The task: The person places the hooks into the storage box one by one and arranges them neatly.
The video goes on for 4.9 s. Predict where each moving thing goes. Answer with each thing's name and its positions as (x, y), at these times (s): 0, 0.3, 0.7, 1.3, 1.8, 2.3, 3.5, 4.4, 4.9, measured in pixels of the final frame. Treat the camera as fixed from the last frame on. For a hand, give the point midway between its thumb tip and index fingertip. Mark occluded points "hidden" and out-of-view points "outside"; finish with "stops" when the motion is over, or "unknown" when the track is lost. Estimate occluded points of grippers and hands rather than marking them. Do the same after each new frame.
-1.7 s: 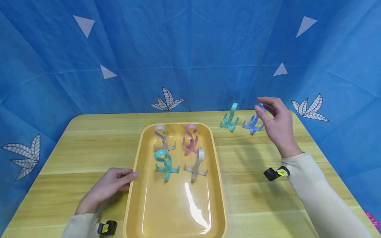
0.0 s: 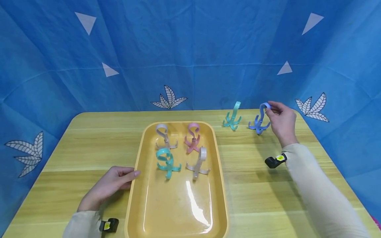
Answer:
blue plastic hook: (260, 121) (263, 120) (263, 122) (261, 123) (260, 125) (261, 127) (251, 143) (242, 155) (235, 166)
right hand: (268, 105) (269, 104) (269, 105) (268, 105) (267, 107) (269, 108) (258, 126) (252, 141) (245, 153)

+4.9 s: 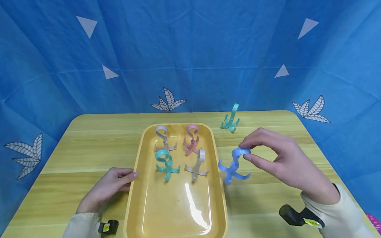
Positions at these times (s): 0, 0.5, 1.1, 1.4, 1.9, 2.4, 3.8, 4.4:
blue plastic hook: (234, 166) (226, 176) (205, 185) (196, 187) (189, 189) (181, 194) (161, 197) (161, 197)
right hand: (244, 153) (231, 163) (207, 177) (196, 178) (187, 180) (180, 187) (160, 188) (168, 184)

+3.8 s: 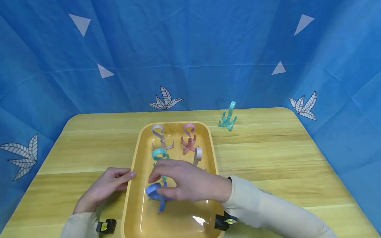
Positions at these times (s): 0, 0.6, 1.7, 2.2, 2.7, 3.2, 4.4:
right hand: (157, 187) (165, 183) (198, 153) (213, 144) (224, 131) (231, 118) (235, 104)

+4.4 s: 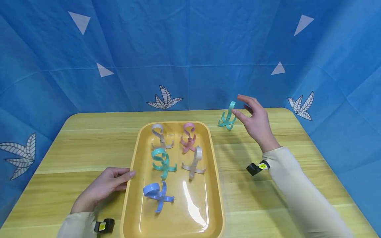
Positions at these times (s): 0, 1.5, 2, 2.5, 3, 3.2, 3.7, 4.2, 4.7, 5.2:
teal plastic hook: (228, 118) (230, 118) (233, 119) (236, 125) (234, 129) (235, 131) (234, 135) (231, 142) (227, 147) (220, 161)
right hand: (235, 104) (233, 105) (237, 108) (239, 114) (238, 119) (239, 120) (240, 124) (238, 132) (237, 139) (229, 155)

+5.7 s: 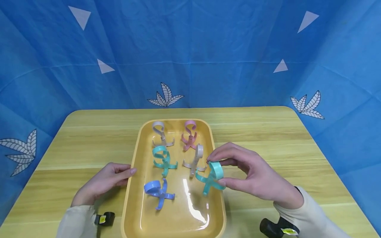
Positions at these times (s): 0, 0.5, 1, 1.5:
teal plastic hook: (211, 178) (204, 186) (200, 191) (197, 194)
right hand: (216, 170) (206, 179) (201, 185) (200, 189)

